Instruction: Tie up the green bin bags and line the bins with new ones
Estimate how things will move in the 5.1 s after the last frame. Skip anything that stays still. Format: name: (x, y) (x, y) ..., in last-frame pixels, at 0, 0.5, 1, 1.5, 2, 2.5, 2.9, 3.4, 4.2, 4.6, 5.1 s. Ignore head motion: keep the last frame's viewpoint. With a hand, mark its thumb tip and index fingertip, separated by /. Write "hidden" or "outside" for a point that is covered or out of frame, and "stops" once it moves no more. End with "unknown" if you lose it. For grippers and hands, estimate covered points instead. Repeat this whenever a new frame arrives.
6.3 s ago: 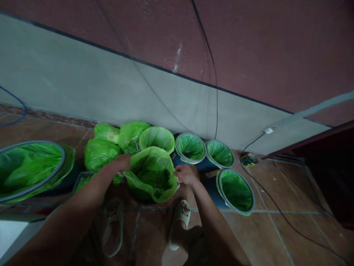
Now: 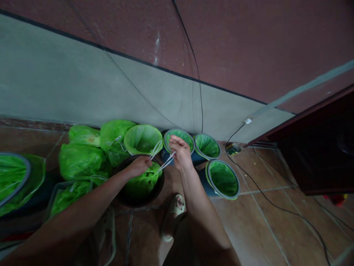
left hand: (153, 162)/(151, 168) (162, 178)/(160, 181) (154, 161)/(152, 168) (150, 165)/(150, 168) (153, 164)/(153, 167) (149, 162)/(149, 165) (139, 163)/(138, 166) (154, 156)/(151, 162) (153, 160)/(151, 165) (150, 162)/(150, 161) (151, 160)/(157, 157)
right hand: (168, 143)/(170, 138) (173, 137)/(171, 133) (157, 167)/(158, 171) (157, 164)/(152, 164) (153, 167)/(150, 165) (159, 161)/(157, 162) (162, 165)/(160, 165) (153, 162)/(150, 164) (154, 162)/(149, 163) (151, 166)/(150, 170) (155, 162)/(150, 162)

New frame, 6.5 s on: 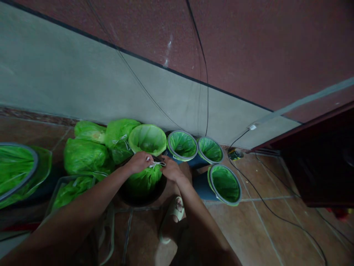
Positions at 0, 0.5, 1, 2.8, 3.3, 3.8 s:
green bin bag with white drawstring: (144, 180) (142, 182) (146, 177) (88, 138) stops
empty green bin bag: (74, 190) (74, 190) (74, 190) (57, 199) (54, 201) (93, 186)
right hand: (161, 170)/(159, 159) (149, 169)/(149, 171) (144, 177)/(149, 149) unknown

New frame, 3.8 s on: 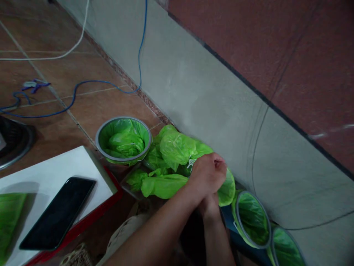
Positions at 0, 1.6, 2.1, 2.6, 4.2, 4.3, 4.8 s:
empty green bin bag: (164, 185) (197, 184) (209, 190) (203, 191) (235, 172) (242, 176) (238, 213)
right hand: (201, 177)/(197, 178) (258, 234)/(238, 228) (289, 252)/(291, 258) (286, 251)/(280, 240) outside outside (265, 256)/(269, 241)

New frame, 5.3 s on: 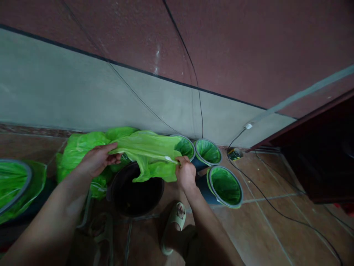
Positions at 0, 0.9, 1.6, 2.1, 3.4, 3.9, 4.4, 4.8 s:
empty green bin bag: (149, 154) (149, 142) (147, 134) (149, 143) hidden (145, 172) (152, 160) (158, 154)
left hand: (120, 146)/(119, 149) (103, 142)/(104, 142) (98, 143)/(101, 143) (101, 140)/(107, 141) unknown
right hand: (180, 165)/(175, 160) (190, 152)/(191, 157) (196, 160)/(193, 154) (191, 174)/(186, 173) unknown

